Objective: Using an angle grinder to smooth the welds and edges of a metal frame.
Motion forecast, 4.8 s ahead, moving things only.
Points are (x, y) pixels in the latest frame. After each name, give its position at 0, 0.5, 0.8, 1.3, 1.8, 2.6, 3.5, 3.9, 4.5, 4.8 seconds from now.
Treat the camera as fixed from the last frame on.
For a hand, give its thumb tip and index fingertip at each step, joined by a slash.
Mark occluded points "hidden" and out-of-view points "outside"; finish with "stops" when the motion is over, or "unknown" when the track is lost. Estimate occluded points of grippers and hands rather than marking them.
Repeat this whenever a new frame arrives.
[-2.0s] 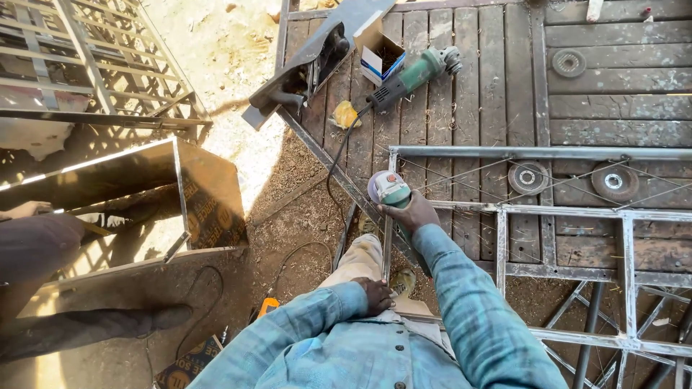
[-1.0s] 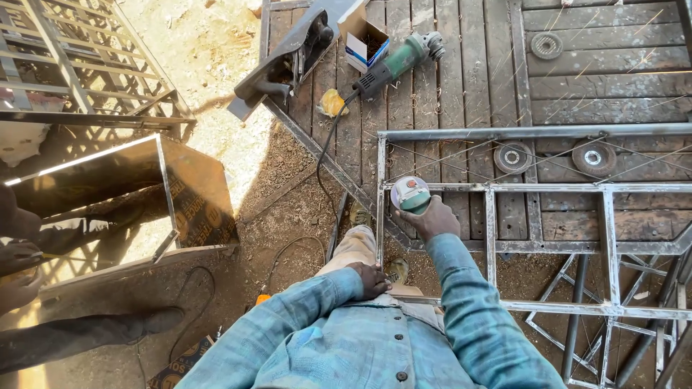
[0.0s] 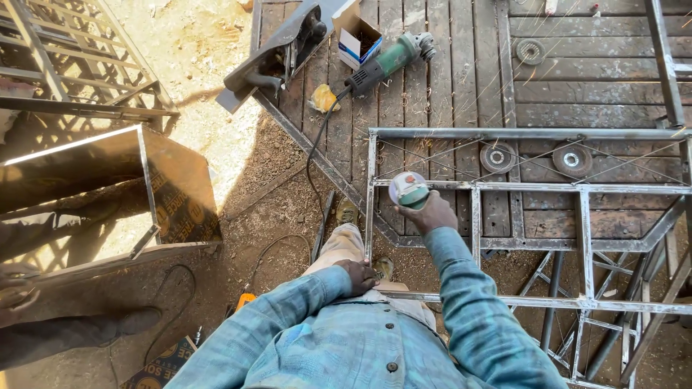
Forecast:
green and white angle grinder with purple disc: (412, 196) (434, 196) (457, 198) (484, 197) (472, 195) (487, 198) (470, 199) (481, 200) (438, 198) (480, 200)
right hand: (395, 209)/(425, 204) (418, 206)/(446, 204) (440, 207)/(470, 206) (466, 204)/(498, 207) (455, 205)/(487, 205) (468, 205)/(501, 210) (453, 208)/(484, 209) (463, 210)/(492, 213) (421, 210)/(450, 208) (462, 210)/(492, 211)

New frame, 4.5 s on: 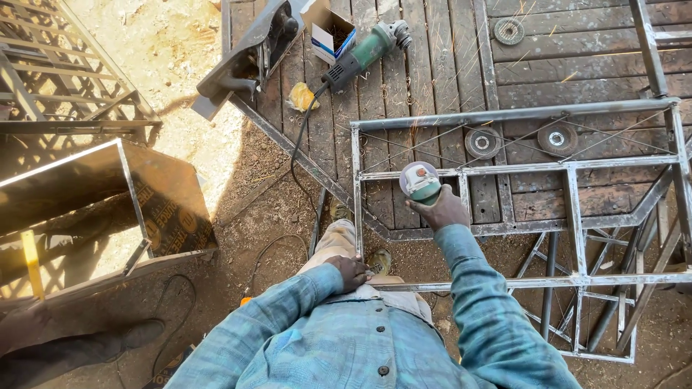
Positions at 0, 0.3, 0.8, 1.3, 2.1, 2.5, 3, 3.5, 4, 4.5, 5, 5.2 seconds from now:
green and white angle grinder with purple disc: (424, 189) (466, 188) (436, 184) (397, 184) (525, 183) (486, 195) (482, 302) (513, 354) (514, 366) (513, 374) (505, 359) (503, 356)
welded metal frame with cross wires: (518, 190) (519, 191) (519, 190) (519, 190) (520, 192) (520, 191) (519, 192) (522, 198) (520, 197) (525, 195) (563, 184) (575, 185)
left hand: (369, 276)/(361, 277) (370, 276)/(363, 277) (369, 276)/(362, 276) (369, 276)/(361, 276) (371, 276)/(364, 277) (370, 276)/(361, 277) (371, 277)/(367, 270) (384, 287)/(378, 283) (408, 299)/(399, 282) (408, 301)/(396, 284) (425, 284)/(416, 275) (418, 266)/(415, 261)
right hand: (407, 204)/(437, 199) (449, 200)/(480, 198) (417, 199)/(448, 194) (383, 199)/(412, 190) (503, 189)/(538, 194) (462, 199)/(491, 202) (459, 306)/(481, 307) (494, 345)/(509, 358) (498, 358)/(509, 377) (501, 365)/(510, 387) (490, 354)/(498, 372) (489, 351)/(494, 373)

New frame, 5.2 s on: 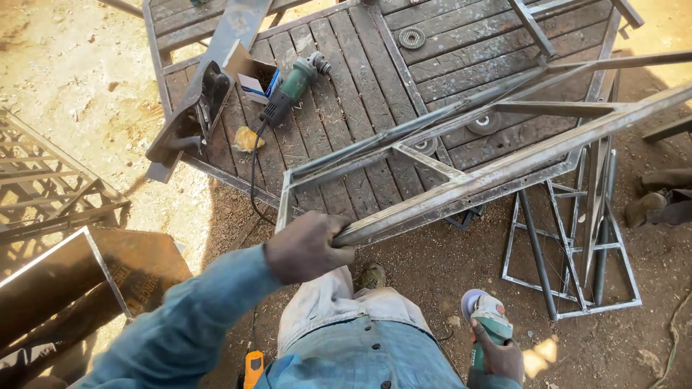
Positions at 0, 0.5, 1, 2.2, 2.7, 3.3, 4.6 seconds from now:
green and white angle grinder with purple disc: (491, 324) (491, 311) (483, 295) (487, 290) (480, 287) (473, 280) (479, 286)
welded metal frame with cross wires: (460, 140) (437, 110) (415, 98) (402, 95) (394, 91) stops
left hand: (355, 250)/(355, 248) (294, 175)/(272, 167) (302, 123)/(265, 128) (261, 124)/(227, 127) (256, 111)/(224, 114) (257, 119)/(233, 106) (215, 182)/(185, 180)
right hand: (474, 323)/(490, 344) (476, 310)/(493, 333) (467, 296)/(484, 311) (471, 291)/(486, 306) (464, 288)/(482, 304) (457, 283)/(478, 294) (463, 288)/(482, 300)

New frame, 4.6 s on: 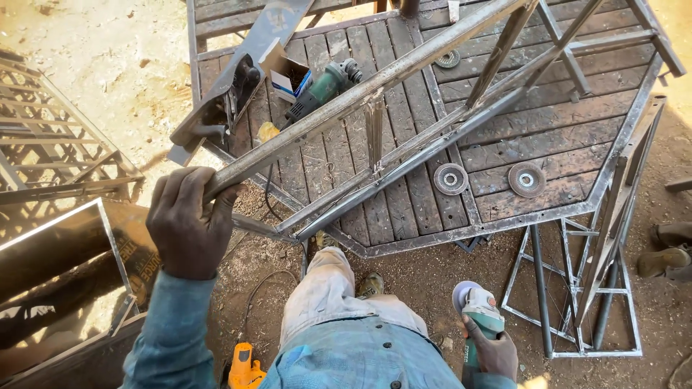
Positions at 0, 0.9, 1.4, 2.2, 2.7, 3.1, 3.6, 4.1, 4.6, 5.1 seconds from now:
green and white angle grinder with purple disc: (482, 317) (481, 333) (481, 345) (491, 343) (484, 309) (460, 254) (422, 213) (415, 202) (415, 203) (436, 200)
welded metal frame with cross wires: (429, 117) (429, 117) (427, 123) (468, 159) (456, 172) (439, 188) (436, 189) (430, 187) stops
left hand: (242, 180)/(213, 175) (390, 81)/(374, 84) (389, 80)/(366, 82) (418, 125)/(397, 126) (413, 121)/(398, 135) (374, 126)/(359, 128) (360, 133)/(361, 105) (354, 144)/(360, 106) (358, 136)/(359, 102) (360, 138)/(361, 101)
right hand: (466, 316)/(483, 331) (466, 333)/(481, 351) (467, 343)/(479, 366) (477, 342)/(488, 361) (465, 311)/(492, 319) (436, 269)/(471, 265) (404, 236)/(437, 225) (397, 225)/(432, 206) (396, 225)/(429, 208) (418, 222)/(459, 209)

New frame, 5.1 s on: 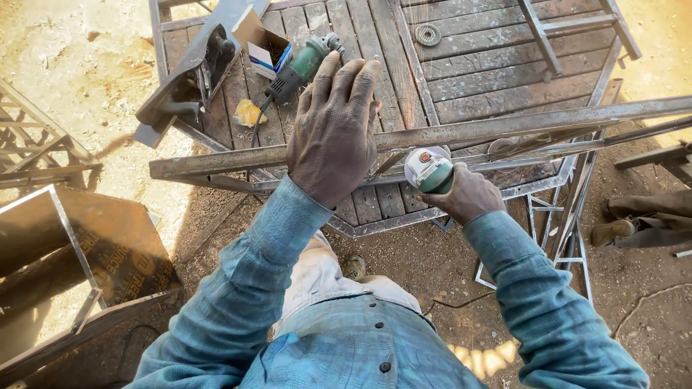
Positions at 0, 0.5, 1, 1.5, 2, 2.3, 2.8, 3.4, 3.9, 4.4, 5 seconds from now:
green and white angle grinder with purple disc: (432, 174) (416, 175) (410, 173) (414, 171) (452, 169) (462, 167) (449, 168) (429, 168) (483, 171) (446, 190) (475, 195)
welded metal frame with cross wires: (443, 152) (441, 156) (442, 146) (444, 142) (450, 145) (452, 146) (456, 144) (453, 140) (456, 140) (460, 144) (462, 151)
left hand: (372, 103)/(375, 62) (367, 106)/(369, 64) (355, 103)/(363, 53) (363, 93)/(363, 51) (383, 94)/(374, 95) (386, 96)/(368, 112) (385, 89)/(367, 109) (381, 85)/(365, 103) (377, 82)/(365, 100) (377, 85)/(366, 99) (373, 85)/(360, 105)
right hand: (416, 196)/(454, 182) (401, 197)/(433, 177) (398, 197)/(427, 175) (402, 194)/(429, 175) (434, 187)/(471, 176) (444, 185)/(480, 174) (432, 186)/(468, 177) (414, 188)/(446, 179) (460, 180)/(494, 178) (421, 190)/(442, 196) (462, 177)/(471, 193)

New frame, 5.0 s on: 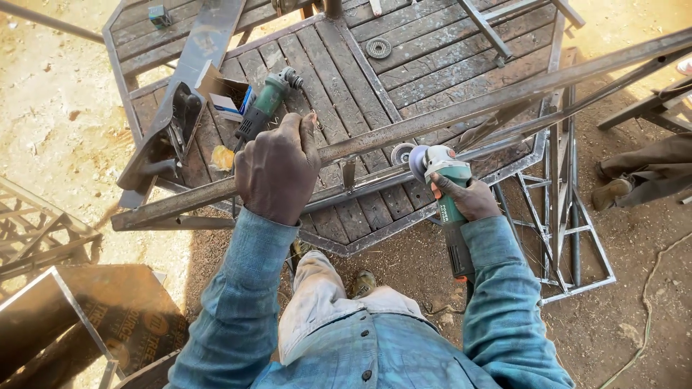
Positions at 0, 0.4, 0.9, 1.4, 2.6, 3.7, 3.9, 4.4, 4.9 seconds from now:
green and white angle grinder with purple disc: (450, 191) (459, 181) (436, 189) (433, 189) (408, 197) (432, 193) (421, 194) (452, 181) (452, 182)
right hand: (432, 177)/(446, 190) (441, 167)/(457, 183) (419, 174)/(433, 189) (418, 172)/(430, 186) (392, 183)/(406, 192) (416, 179)/(429, 190) (396, 178)/(411, 188) (434, 160)/(450, 175) (436, 162)/(452, 178)

